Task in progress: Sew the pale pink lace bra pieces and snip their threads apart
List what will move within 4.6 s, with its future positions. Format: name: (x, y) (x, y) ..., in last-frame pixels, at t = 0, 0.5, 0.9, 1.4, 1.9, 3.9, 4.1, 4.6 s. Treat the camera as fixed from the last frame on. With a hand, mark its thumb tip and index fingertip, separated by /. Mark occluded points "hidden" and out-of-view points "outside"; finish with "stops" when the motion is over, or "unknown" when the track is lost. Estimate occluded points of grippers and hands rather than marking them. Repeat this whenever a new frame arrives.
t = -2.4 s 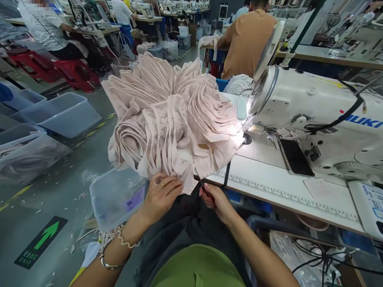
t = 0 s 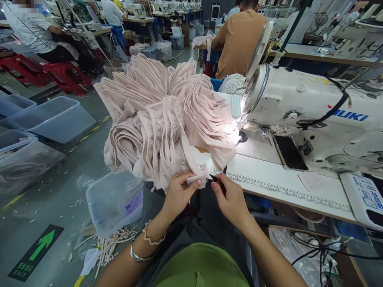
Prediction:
black thread snips: (215, 179) (213, 180) (213, 181) (219, 175) (215, 178) (183, 112) (197, 111) hidden
left hand: (202, 178)/(201, 185) (200, 179)/(202, 184) (193, 181)/(201, 182) (199, 180)/(200, 184) (194, 178)/(198, 183) (140, 111)/(139, 122) (120, 125)/(122, 131) (124, 162)/(127, 158)
right hand: (213, 181)/(211, 183) (213, 180)/(214, 186) (213, 182)/(213, 189) (218, 176)/(217, 183) (210, 181)/(213, 181) (186, 112)/(186, 110) (191, 110)/(191, 103) (181, 177)/(167, 179)

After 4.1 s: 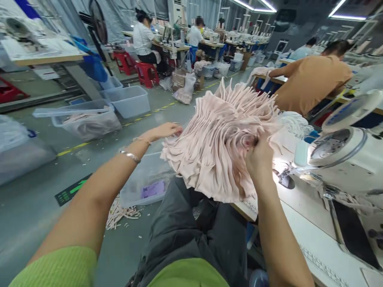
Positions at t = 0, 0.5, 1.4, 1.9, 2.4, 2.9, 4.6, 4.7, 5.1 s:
black thread snips: (256, 142) hidden hidden hidden (204, 182) (188, 169) (203, 176) (203, 177) (195, 169)
left hand: (181, 128)/(180, 132) (173, 159)/(174, 155) (159, 149)/(152, 151) (177, 160)/(175, 161) (169, 158)/(171, 160) (157, 146)/(161, 144) (167, 151)/(170, 151) (164, 147)/(167, 146) (161, 143)/(162, 135)
right hand: (251, 140)/(250, 133) (216, 195)/(202, 190) (220, 194)/(202, 193) (217, 194)/(202, 193) (203, 179)/(199, 185) (187, 171)/(190, 171) (198, 176)/(199, 175) (199, 176)/(200, 176) (190, 169)/(193, 169)

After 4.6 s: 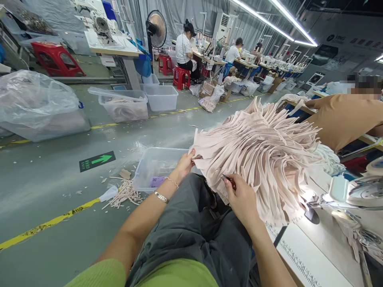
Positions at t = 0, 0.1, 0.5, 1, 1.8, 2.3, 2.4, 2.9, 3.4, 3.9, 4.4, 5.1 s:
black thread snips: (230, 181) (231, 181) (226, 172) (213, 174) (227, 200) (207, 165) (205, 166) (211, 175) (210, 173) (208, 171) (204, 170) (205, 169)
left hand: (197, 149)/(199, 150) (195, 144)/(197, 145) (198, 140)/(200, 133) (198, 153)/(198, 151) (193, 160)/(193, 160) (198, 156)/(201, 156) (198, 156)/(200, 156) (197, 158)/(199, 159) (202, 169)/(202, 165) (197, 160)/(201, 157) (197, 160)/(200, 158) (201, 158)/(201, 158)
right hand: (228, 179)/(226, 179) (228, 180)/(226, 180) (223, 171)/(223, 172) (210, 178)/(213, 171) (234, 200)/(232, 202) (205, 167)/(208, 167) (204, 167)/(206, 167) (209, 175)/(212, 173) (208, 171)/(211, 173) (207, 174)/(210, 173) (204, 171)/(207, 172) (204, 169)/(207, 167)

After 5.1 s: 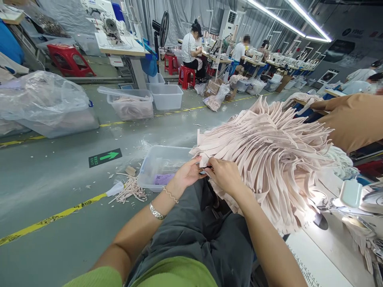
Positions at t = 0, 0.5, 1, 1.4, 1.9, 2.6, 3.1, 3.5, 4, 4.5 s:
black thread snips: (208, 168) (212, 167) (211, 166) (208, 166) (219, 164) (211, 168) (216, 171) (210, 165) (216, 169) (207, 172)
left hand: (204, 157)/(204, 157) (205, 158)/(203, 160) (208, 157)/(205, 161) (206, 155)/(204, 159) (204, 161)/(202, 165) (202, 156)/(204, 154) (202, 162)/(199, 163) (200, 158)/(199, 159) (210, 177)/(208, 168) (202, 158)/(206, 157)
right hand: (207, 168)/(209, 166) (207, 166)/(208, 168) (206, 167)/(209, 169) (206, 166)/(208, 166) (212, 163)/(214, 164) (210, 168)/(213, 167) (214, 172)/(218, 170) (209, 167)/(213, 166) (213, 167)/(216, 167) (206, 173)/(209, 172)

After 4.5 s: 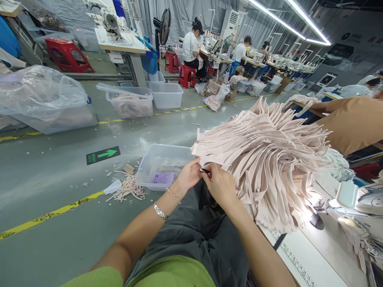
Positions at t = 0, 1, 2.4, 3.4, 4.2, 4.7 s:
black thread snips: (206, 171) (216, 176) (215, 173) (211, 175) (209, 177) (217, 175)
left hand: (202, 157)/(205, 156) (201, 159)/(203, 158) (212, 177)/(211, 172) (200, 161)/(208, 165) (198, 159)/(207, 162) (213, 180)/(212, 179)
right hand: (205, 172)/(208, 171) (213, 175)/(217, 173) (212, 171)/(216, 172) (210, 175)/(213, 176) (208, 177)/(212, 177) (213, 172)/(215, 172)

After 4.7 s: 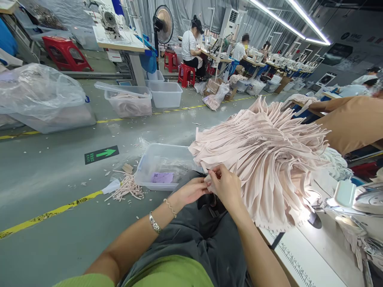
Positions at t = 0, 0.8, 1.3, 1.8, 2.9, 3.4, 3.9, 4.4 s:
left hand: (211, 179)/(211, 178) (205, 167)/(208, 170) (203, 160)/(202, 158) (207, 167)/(209, 170) unknown
right hand: (212, 171)/(214, 172) (208, 171)/(212, 172) (215, 177)/(219, 176) (213, 176)/(217, 176) (212, 173)/(215, 174) (217, 177)/(221, 176) (212, 177)/(215, 179) (215, 178)/(219, 177)

